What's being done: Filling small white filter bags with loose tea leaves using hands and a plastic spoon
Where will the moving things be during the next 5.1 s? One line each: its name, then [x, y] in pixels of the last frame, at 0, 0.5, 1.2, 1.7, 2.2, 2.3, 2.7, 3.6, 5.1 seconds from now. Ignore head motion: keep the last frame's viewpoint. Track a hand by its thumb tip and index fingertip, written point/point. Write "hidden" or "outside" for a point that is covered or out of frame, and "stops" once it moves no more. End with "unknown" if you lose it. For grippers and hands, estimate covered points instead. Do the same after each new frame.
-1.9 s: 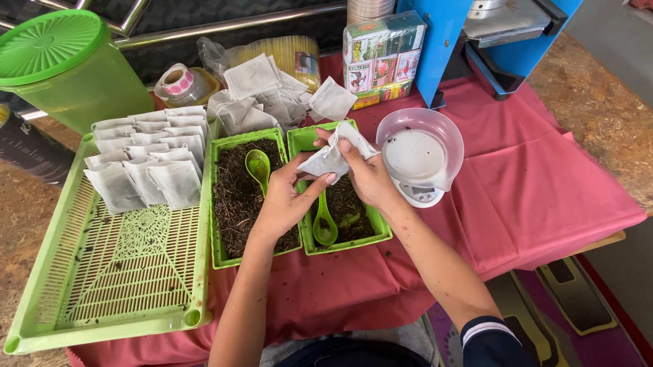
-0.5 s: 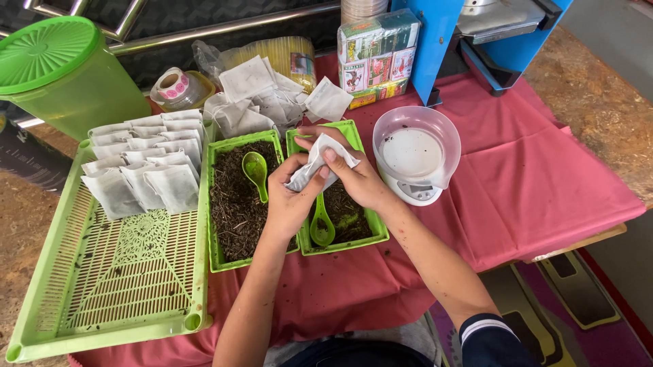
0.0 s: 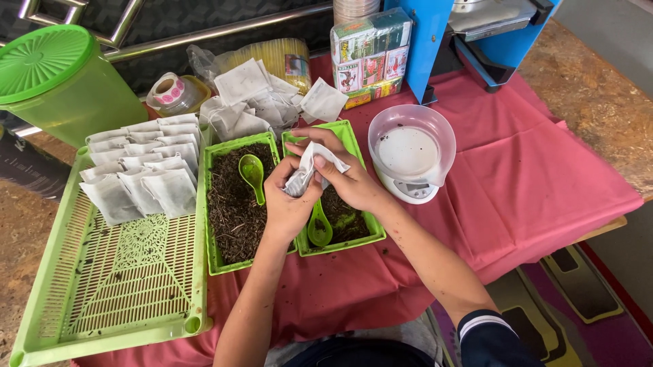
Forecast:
white filter bag filled with tea: [310, 169] [313, 167] [309, 166] [309, 169] [311, 168] [309, 167] [298, 163] [296, 162] [320, 140]
left hand: [317, 175]/[312, 175] [321, 175]/[315, 169] [327, 174]/[316, 167] [323, 171]/[316, 168] [333, 178]/[318, 168] [329, 177]/[313, 169] [316, 168]/[302, 161] [312, 164]/[296, 149] [317, 163]/[306, 145]
right hand: [312, 159]/[288, 150] [321, 152]/[293, 133] [322, 151]/[295, 137] [318, 156]/[292, 142] [324, 153]/[298, 142] [319, 154]/[295, 142] [313, 156]/[314, 160] [313, 150]/[311, 154] [341, 124]/[337, 136]

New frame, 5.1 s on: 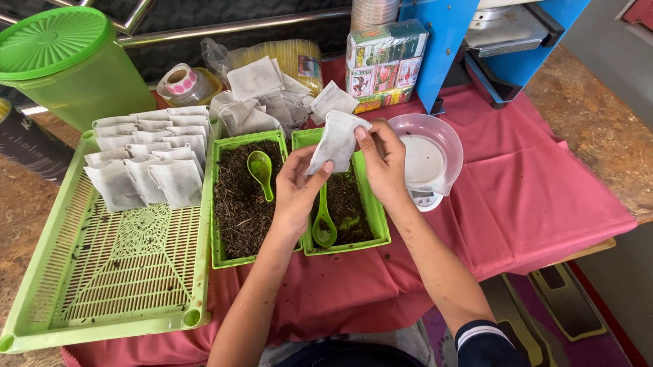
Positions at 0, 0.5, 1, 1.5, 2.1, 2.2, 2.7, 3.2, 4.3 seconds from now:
white filter bag filled with tea: [337, 142] [321, 128] [324, 125] [332, 120] [336, 119] [336, 120] [337, 119] [337, 120] [317, 162]
left hand: [332, 164]/[321, 146] [317, 158]/[310, 144] [312, 157]/[306, 149] [321, 162]/[315, 143] [322, 164]/[320, 145] stops
right hand: [360, 128]/[354, 139] [332, 153]/[332, 139] [335, 148]/[332, 139] [346, 140]/[339, 138] [350, 137]/[342, 135] [351, 137]/[342, 135] [352, 137]/[342, 134] [348, 138]/[339, 133] [330, 170]/[328, 145]

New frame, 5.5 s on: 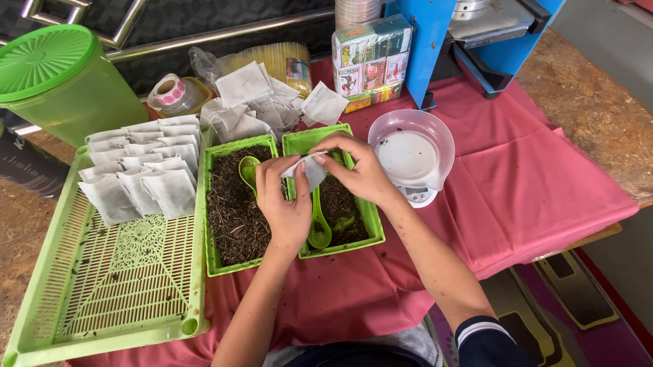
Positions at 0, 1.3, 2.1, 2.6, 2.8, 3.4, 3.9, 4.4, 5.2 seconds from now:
white filter bag filled with tea: [307, 171] [312, 168] [319, 154] [314, 162] [315, 169] [314, 164] [323, 152] [325, 157] [327, 146]
left hand: [296, 166]/[296, 156] [300, 164]/[301, 168] [310, 162]/[310, 158] [304, 162]/[304, 156] [300, 164]/[302, 167] [297, 164]/[298, 165] [329, 171]/[319, 164] [324, 172]/[317, 162] [322, 169]/[313, 154]
right hand: [319, 158]/[310, 149] [318, 156]/[326, 161] [327, 139]/[331, 149] [322, 147]/[323, 158] [318, 158]/[320, 166] [321, 158]/[323, 159] [332, 146]/[328, 136] [318, 158]/[315, 150] [351, 126]/[346, 120]

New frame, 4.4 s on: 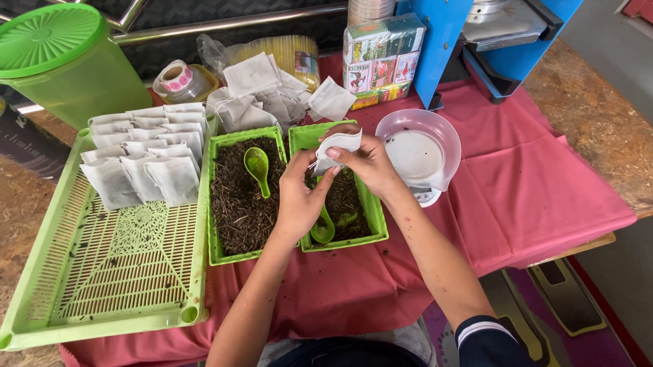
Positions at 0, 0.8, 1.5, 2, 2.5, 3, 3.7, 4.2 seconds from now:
white filter bag filled with tea: [335, 151] [337, 141] [344, 133] [345, 133] [318, 126] [319, 130] [324, 128] [316, 129]
left hand: [334, 166]/[326, 156] [332, 162]/[323, 148] [310, 154]/[311, 142] [331, 164]/[319, 143] [299, 156]/[301, 138] [309, 155]/[304, 140] [318, 158]/[311, 137] [309, 153]/[317, 140]
right hand: [329, 152]/[326, 143] [362, 122]/[357, 116] [332, 149]/[331, 132] [328, 151]/[330, 136] [334, 147]/[325, 134] [325, 154]/[325, 146] [329, 149]/[333, 140] [345, 143]/[330, 137]

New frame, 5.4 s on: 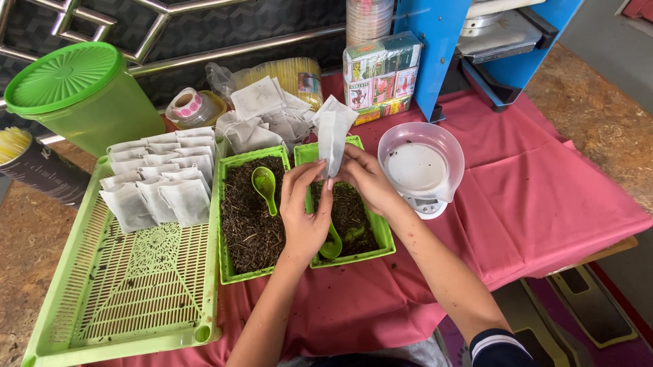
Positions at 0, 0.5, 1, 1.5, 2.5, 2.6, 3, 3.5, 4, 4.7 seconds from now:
white filter bag filled with tea: [331, 143] [328, 141] [322, 159] [321, 159] [313, 192] [299, 233] [217, 258] [179, 215] [168, 220] [151, 212]
left hand: [326, 180]/[323, 160] [317, 178]/[318, 158] [337, 185]/[321, 165] [310, 182]/[309, 161] [303, 223]/[299, 215] [286, 266]/[283, 258] [206, 294]/[202, 281] [171, 241]/[163, 233] [160, 236]/[155, 235] [148, 222]/[129, 218]
right hand: [341, 162]/[326, 145] [342, 158]/[333, 142] [338, 164]/[334, 158] [330, 187]/[320, 159] [336, 198]/[324, 171] [330, 225]/[320, 203] [235, 242]/[235, 242] [183, 203]/[183, 201] [184, 213]/[188, 212] [192, 194]/[192, 189]

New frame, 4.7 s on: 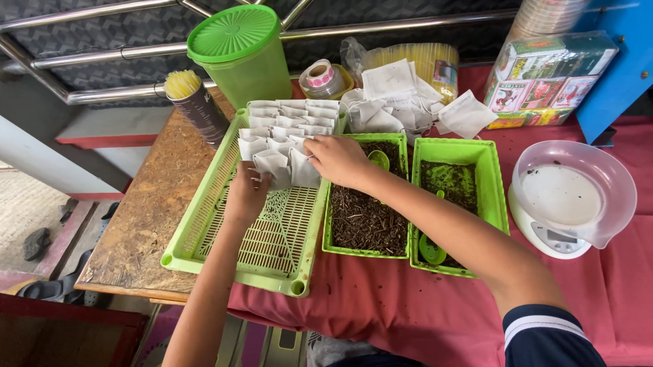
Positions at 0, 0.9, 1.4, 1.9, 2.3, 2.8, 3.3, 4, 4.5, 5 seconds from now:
white filter bag filled with tea: [273, 168] [274, 168] [272, 167] [270, 165] [279, 170] [292, 165] stops
empty white filter bag: [388, 79] [388, 79] [388, 79] [388, 79] [388, 79] [388, 79] [380, 76] [385, 74] [416, 143] [430, 147]
left hand: [269, 176]/[255, 168] [276, 176]/[258, 158] [280, 177]/[261, 160] [272, 177]/[253, 156] [274, 178]/[257, 170] [275, 171]/[267, 151] [293, 179]/[274, 138] [289, 176]/[267, 134] [303, 182]/[293, 147] [409, 153]/[407, 160]
right hand: [312, 161]/[312, 156] [309, 156]/[303, 153] [283, 165]/[289, 159] [292, 154]/[299, 152] [297, 152]/[301, 151] [390, 100]/[394, 82] [404, 94]/[392, 79] [399, 81]/[399, 81] [454, 149]/[449, 140] [445, 159]/[465, 126]

